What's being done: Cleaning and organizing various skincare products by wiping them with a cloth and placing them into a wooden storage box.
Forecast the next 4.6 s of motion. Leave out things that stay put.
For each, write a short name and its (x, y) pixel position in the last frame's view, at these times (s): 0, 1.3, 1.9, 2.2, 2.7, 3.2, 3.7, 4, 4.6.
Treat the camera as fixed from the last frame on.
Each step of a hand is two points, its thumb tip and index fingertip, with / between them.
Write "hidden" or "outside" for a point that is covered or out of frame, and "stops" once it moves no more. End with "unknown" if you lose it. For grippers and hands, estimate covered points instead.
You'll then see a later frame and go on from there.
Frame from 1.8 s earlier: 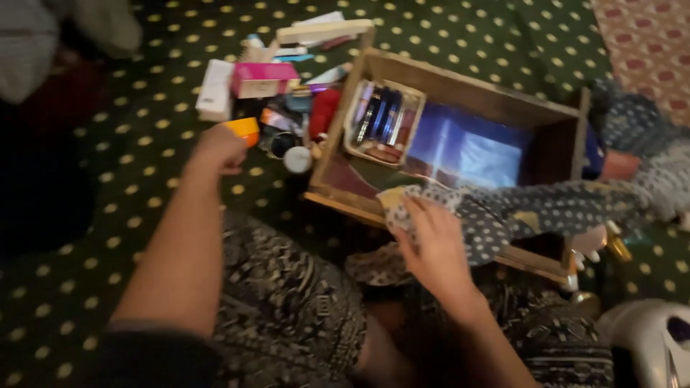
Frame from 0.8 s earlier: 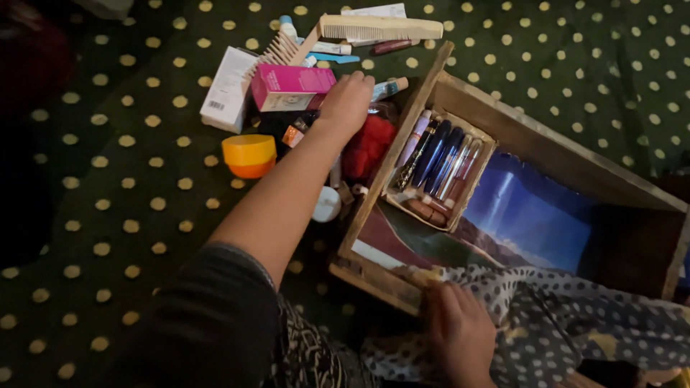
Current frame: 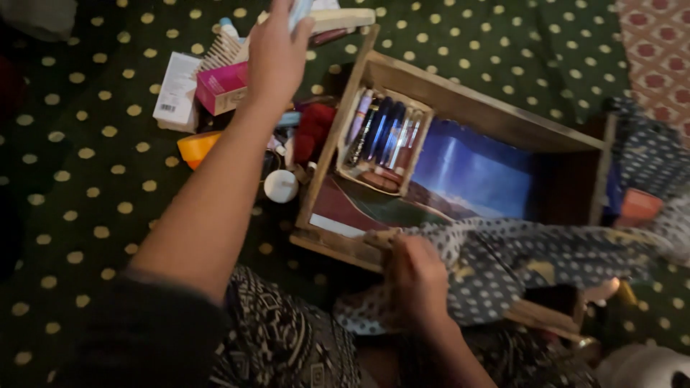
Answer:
grey and white polka-dot cloth: (507, 264) (562, 263) (560, 260) (555, 256) (559, 260) (563, 263) (567, 261) (557, 258) (569, 267)
white tube with turquoise markings: (300, 11) (470, 238) (481, 227) (477, 232) (478, 235) (493, 230) (481, 240) (475, 223) (494, 237)
left hand: (308, 21)/outside (408, 227)/(412, 208) (409, 219)/(418, 200) (412, 222)/(424, 206) (416, 231)/(431, 217) (411, 226)/(430, 210) (416, 230)/(430, 216) (410, 219)/(418, 203) (412, 226)/(431, 213)
right hand: (402, 248)/(396, 248) (420, 223)/(413, 214) (473, 212)/(488, 203) (450, 213)/(452, 213) (458, 215)/(458, 217) (422, 219)/(416, 221) (482, 205)/(477, 204) (448, 215)/(439, 208) (421, 233)/(415, 220)

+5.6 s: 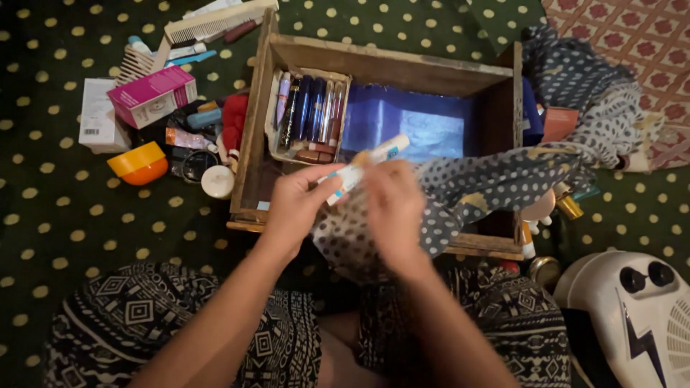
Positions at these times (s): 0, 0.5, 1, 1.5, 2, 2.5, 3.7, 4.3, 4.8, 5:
grey and white polka-dot cloth: (485, 185) (476, 183) (484, 185) (443, 165) (467, 184) (476, 190) (477, 183) (464, 182) stops
white tube with turquoise markings: (364, 165) (361, 158) (356, 162) (340, 169) (329, 181) (295, 182) (271, 168) (317, 159) (301, 155) (338, 223)
left hand: (342, 178)/(344, 165) (335, 175)/(338, 160) (331, 177)/(333, 165) (327, 170)/(325, 157) (344, 184)/(342, 176) (278, 142)/(277, 135) (234, 124)/(287, 141) (319, 168)/(338, 159) (279, 158)/(321, 159) (313, 162)/(357, 161)
right hand: (371, 172)/(364, 169) (359, 180)/(351, 172) (379, 161)/(370, 146) (484, 144)/(485, 144) (338, 197)/(336, 171) (334, 208)/(319, 220) (397, 164)/(389, 194) (307, 219)/(317, 168) (303, 248)/(302, 203) (330, 194)/(329, 156)

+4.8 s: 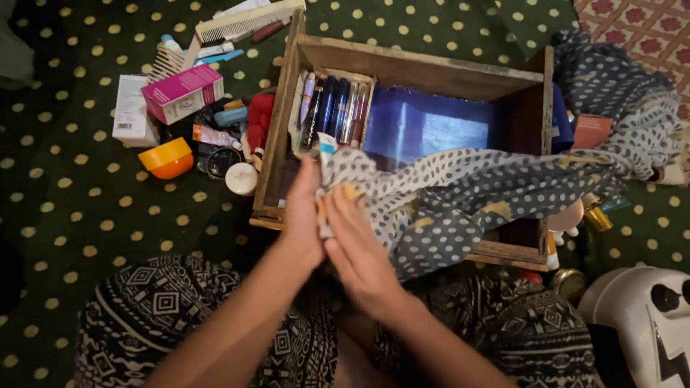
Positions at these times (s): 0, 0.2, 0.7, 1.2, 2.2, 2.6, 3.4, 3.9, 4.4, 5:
grey and white polka-dot cloth: (491, 189) (494, 187) (500, 184) (498, 183) (523, 184) (530, 186) (527, 182) (511, 186) (507, 185) (512, 186)
white tube with turquoise markings: (326, 153) (361, 223) (352, 203) (330, 139) (391, 188) (387, 139) (407, 147) (406, 153) (415, 158) (406, 143)
left hand: (305, 156)/(345, 158) (339, 161)/(382, 162) (350, 150)/(370, 153) (320, 147)/(355, 150) (386, 219)/(356, 224) (361, 183)/(370, 174) (372, 184)/(387, 164) (373, 175)/(385, 163) (370, 174)/(380, 161) (374, 180)/(367, 150)
right hand: (326, 247)/(326, 202) (355, 194)/(356, 155) (349, 200)/(344, 168) (335, 221)/(325, 200) (441, 163)/(433, 163) (464, 161)/(464, 167) (438, 158)/(444, 147) (411, 168)/(405, 168) (374, 185)/(374, 183) (424, 160)/(417, 156)

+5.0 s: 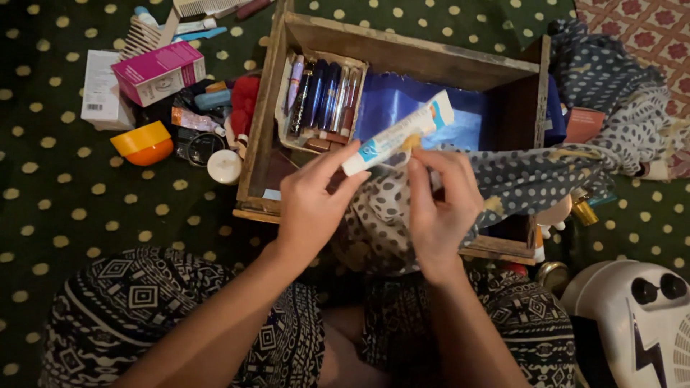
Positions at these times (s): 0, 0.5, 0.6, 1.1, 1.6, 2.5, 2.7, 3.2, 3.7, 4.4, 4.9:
grey and white polka-dot cloth: (507, 181) (501, 181) (501, 183) (504, 182) (495, 177) (482, 182) (483, 183) (484, 180) (487, 181) (483, 181) (499, 184)
white tube with turquoise markings: (399, 134) (407, 155) (405, 153) (384, 152) (327, 169) (306, 254) (305, 254) (311, 235) (313, 227) (337, 157) (343, 110)
left hand: (364, 172)/(358, 140) (377, 181)/(382, 152) (375, 176)/(376, 147) (363, 162)/(357, 129) (291, 122)/(316, 108) (362, 197)/(365, 190) (363, 202)/(362, 194) (359, 205)/(364, 200) (359, 177)/(362, 187) (318, 123)/(309, 122) (317, 135)/(323, 150)
right hand: (417, 152)/(410, 147) (387, 166)/(385, 165) (397, 156)/(394, 159) (429, 145)/(429, 144) (418, 163)/(413, 156) (370, 178)/(367, 170) (369, 180)/(369, 172) (366, 182)/(363, 179) (371, 172)/(365, 179) (366, 172)/(367, 191) (414, 158)/(417, 157)

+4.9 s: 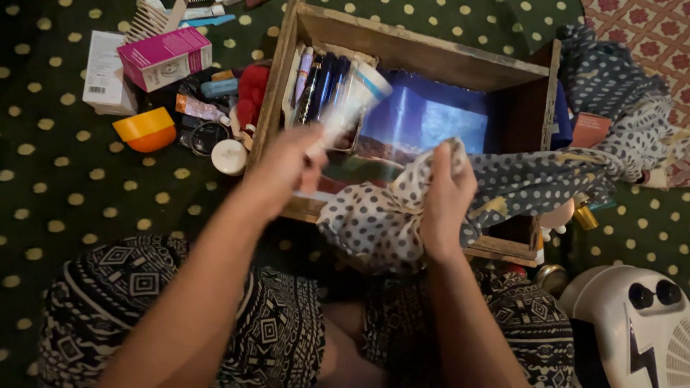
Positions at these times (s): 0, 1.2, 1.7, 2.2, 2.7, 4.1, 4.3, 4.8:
grey and white polka-dot cloth: (501, 185) (475, 186) (475, 183) (473, 187) (467, 202) (456, 179) (466, 185) (494, 196)
white tube with turquoise markings: (350, 106) (352, 90) (356, 92) (355, 98) stops
small white ointment tube: (204, 12) (204, 12) (204, 12) (204, 12) (204, 12) (223, 25) (204, 15) outside
pink carton: (165, 58) (165, 58) (165, 58) (165, 58) (165, 58) (154, 70) (141, 70) (154, 55)
long cream comb: hidden hidden hidden hidden hidden outside (243, 4) outside
thin blue eyebrow razor: (209, 22) (209, 22) (209, 22) (209, 22) (209, 22) (209, 22) (218, 24) (207, 47)
wide-tooth wooden comb: (156, 19) (156, 19) (156, 19) (156, 19) (156, 19) (133, 34) (133, 30) (130, 24)
left hand: (323, 130)/(328, 145) (354, 116)/(338, 102) (353, 120)/(348, 106) (339, 128)/(349, 104) (217, 62)/(241, 49) (208, 35)/(197, 12) (199, 48)/(199, 31) (127, 31)/outside
right hand: (418, 156)/(420, 156) (342, 210)/(341, 195) (341, 207)/(340, 194) (337, 208)/(339, 196) (338, 201)/(344, 198) (340, 215)/(340, 203) (340, 211)/(338, 201) (332, 203)/(336, 208)

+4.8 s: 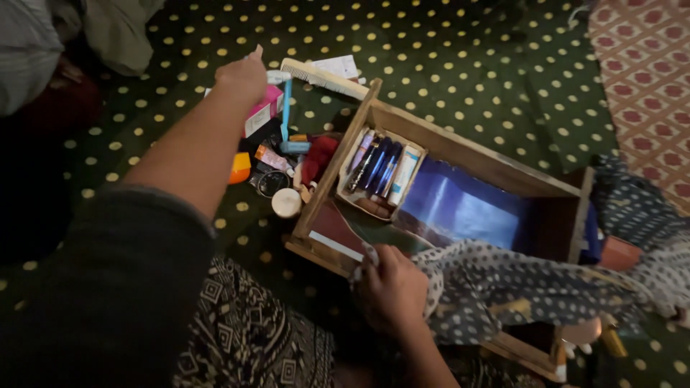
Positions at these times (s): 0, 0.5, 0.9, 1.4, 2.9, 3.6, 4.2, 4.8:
grey and white polka-dot cloth: (523, 286) (540, 292) (544, 289) (534, 278) (527, 282) stops
small white ointment tube: (257, 53) (370, 190) (417, 240) (427, 221) (420, 220) (416, 219) (415, 219) (409, 240)
left hand: (244, 86)/(252, 45) (355, 200)/(352, 225) (407, 249)/(413, 240) (390, 233)/(398, 238) (394, 219)/(393, 243) (400, 222)/(402, 246) (397, 224)/(406, 234) (407, 242)/(396, 253)
right hand: (369, 256)/(372, 262) (439, 241)/(439, 249) (457, 227)/(447, 233) (397, 242)/(393, 228) (400, 242)/(398, 224) (438, 230)/(438, 208) (432, 234)/(434, 208) (424, 234)/(416, 219)

